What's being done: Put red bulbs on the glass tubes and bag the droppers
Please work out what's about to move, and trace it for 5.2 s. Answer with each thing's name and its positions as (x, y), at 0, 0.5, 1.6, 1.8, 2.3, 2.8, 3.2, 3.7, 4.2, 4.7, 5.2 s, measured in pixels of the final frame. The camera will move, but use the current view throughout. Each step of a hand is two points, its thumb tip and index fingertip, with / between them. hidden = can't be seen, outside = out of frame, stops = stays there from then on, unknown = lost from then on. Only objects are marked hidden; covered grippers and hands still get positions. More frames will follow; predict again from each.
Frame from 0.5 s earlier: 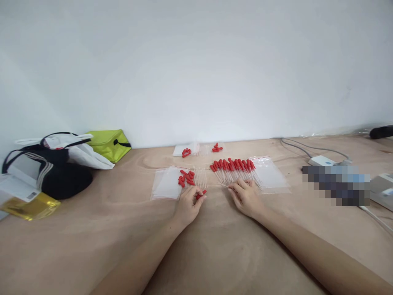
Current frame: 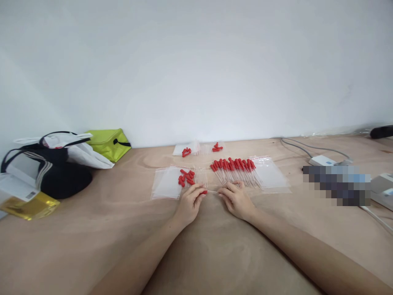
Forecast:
red rubber bulb: (204, 193) (206, 203) (211, 186) (242, 157) hidden hidden hidden hidden hidden hidden hidden
clear glass tube: (214, 193) (214, 199) (222, 188) (248, 165) hidden hidden hidden hidden hidden hidden hidden
red rubber bulb: hidden hidden hidden hidden hidden (183, 172) (181, 170) (202, 194) (204, 198) (207, 205) (206, 205)
clear glass tube: hidden hidden hidden hidden hidden hidden hidden (216, 191) (214, 197) (214, 202) (214, 203)
left hand: (203, 193)/(208, 192) (209, 201)/(210, 205) (204, 197)/(206, 187) (204, 199)/(206, 197) (206, 201)/(208, 201) (179, 170)/(184, 168) (180, 172)/(184, 173) (202, 195)/(205, 195) (205, 200)/(207, 201) (208, 204)/(211, 209) (210, 206)/(209, 209)
right hand: (222, 194)/(218, 195) (225, 194)/(215, 196) (227, 187)/(226, 190) (247, 167)/(247, 166) (238, 172)/(240, 174) (207, 175)/(208, 172) (212, 177)/(211, 174) (226, 194)/(219, 192) (223, 198)/(217, 198) (225, 198)/(213, 200) (223, 201)/(216, 205)

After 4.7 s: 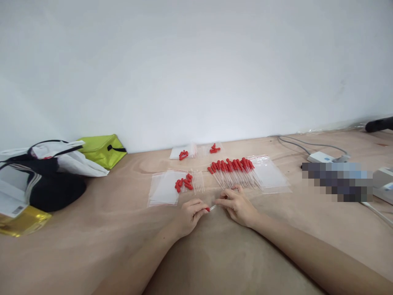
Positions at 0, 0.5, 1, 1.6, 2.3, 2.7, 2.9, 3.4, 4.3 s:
red rubber bulb: (207, 210) (205, 210) (204, 213) (201, 206) (235, 163) hidden hidden hidden hidden
red rubber bulb: hidden hidden hidden hidden hidden hidden hidden (188, 176) (204, 203)
left hand: (207, 209)/(210, 214) (210, 211)/(209, 214) (210, 213)/(208, 215) (206, 206)/(206, 207) (203, 207)/(204, 206) (189, 185)/(189, 179) (191, 178)/(189, 174) (191, 175)/(193, 173) (206, 203)/(208, 203)
right hand: (225, 201)/(213, 204) (223, 205)/(216, 209) (219, 210)/(217, 215) (214, 207)/(213, 209) (235, 167)/(237, 168) (208, 181)/(211, 183) (203, 178)/(205, 176) (210, 177)/(210, 176) (224, 200)/(220, 201)

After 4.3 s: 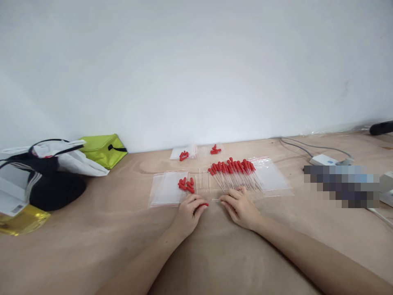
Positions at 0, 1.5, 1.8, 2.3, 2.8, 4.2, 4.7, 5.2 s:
red rubber bulb: (204, 205) (207, 210) (205, 214) (206, 213) (224, 169) hidden hidden hidden
clear glass tube: (217, 201) (216, 209) (215, 211) (214, 212) (230, 176) hidden hidden hidden
red rubber bulb: hidden hidden hidden hidden hidden (183, 188) (202, 201) (204, 203)
clear glass tube: hidden hidden hidden hidden hidden (224, 187) (220, 195) (215, 201)
left hand: (206, 205)/(209, 205) (210, 211)/(212, 215) (212, 214)/(211, 215) (211, 213)/(211, 215) (202, 204)/(203, 201) (185, 189)/(187, 189) (203, 205)/(202, 204) (205, 207)/(204, 201)
right hand: (225, 202)/(220, 203) (223, 207)/(219, 210) (222, 210)/(219, 214) (216, 210)/(216, 216) (231, 179)/(229, 178) (226, 188)/(226, 190) (227, 199)/(220, 198) (223, 203)/(217, 204)

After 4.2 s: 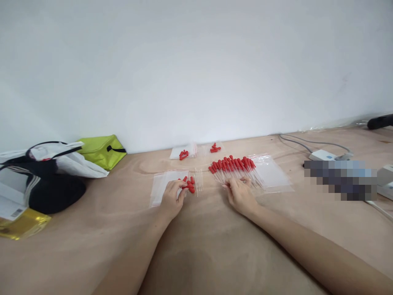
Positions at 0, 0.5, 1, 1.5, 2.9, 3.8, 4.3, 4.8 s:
red rubber bulb: (184, 187) (203, 200) (204, 201) (206, 206) (225, 166) hidden hidden hidden
clear glass tube: (224, 185) (220, 194) (216, 200) (214, 203) (229, 174) hidden hidden hidden
red rubber bulb: hidden hidden hidden hidden hidden hidden (189, 190) (201, 201)
left hand: (186, 189)/(187, 188) (204, 203)/(202, 202) (206, 205)/(205, 200) (208, 207)/(212, 209) (202, 202)/(205, 202) (192, 192)/(192, 193) (191, 193)/(192, 191) (196, 204)/(202, 200)
right hand: (226, 186)/(226, 188) (228, 197)/(221, 196) (223, 201)/(218, 202) (225, 201)/(213, 202) (227, 177)/(226, 174) (208, 177)/(211, 180) (209, 180)/(209, 176) (232, 197)/(224, 195)

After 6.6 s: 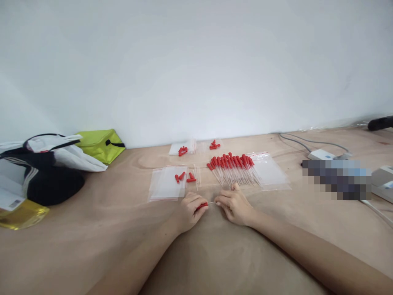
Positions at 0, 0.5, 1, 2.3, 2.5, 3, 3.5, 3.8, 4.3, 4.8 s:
red rubber bulb: (202, 206) (203, 200) (241, 156) hidden hidden hidden hidden hidden hidden hidden
clear glass tube: (212, 202) (211, 200) (246, 164) hidden hidden hidden hidden hidden hidden hidden
red rubber bulb: hidden hidden hidden hidden hidden (197, 197) (200, 195) (202, 198) (205, 203) (202, 206)
clear glass tube: hidden hidden hidden (206, 184) (211, 187) (211, 192) (213, 195) (212, 197) (213, 200) (212, 203)
left hand: (208, 206)/(208, 207) (206, 203)/(208, 203) (188, 190)/(188, 181) (199, 183)/(201, 180) (198, 181)/(200, 180) (199, 198)/(201, 195) (202, 197)/(203, 197) (204, 199)/(206, 199) (207, 204)/(208, 208) (207, 206)/(207, 209)
right hand: (220, 202)/(216, 205) (215, 202)/(214, 205) (245, 163)/(245, 163) (208, 187)/(211, 189) (219, 191)/(221, 194) (217, 193)/(220, 194) (219, 194)/(221, 197) (216, 197)/(219, 200) (218, 199)/(221, 202) (216, 201)/(217, 207)

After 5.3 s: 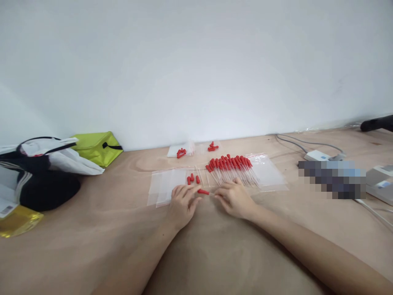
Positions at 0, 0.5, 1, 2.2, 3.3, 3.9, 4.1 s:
red rubber bulb: (203, 192) (236, 161) hidden hidden hidden hidden hidden
red rubber bulb: (198, 179) (198, 179) (198, 179) (201, 197) (202, 204) (203, 200) (206, 181)
clear glass tube: hidden hidden hidden (214, 194) (213, 202) (210, 201) (215, 188)
left hand: (199, 197)/(201, 189) (194, 196)/(194, 187) (198, 184)/(194, 181) (204, 198)/(205, 198) (207, 204)/(207, 208) (204, 200)/(206, 200) (195, 193)/(195, 183)
right hand: (219, 193)/(218, 197) (240, 165)/(241, 167) (206, 176)/(210, 177) (223, 197)/(218, 197) (222, 201)/(215, 204) (215, 202)/(215, 206) (217, 191)/(216, 194)

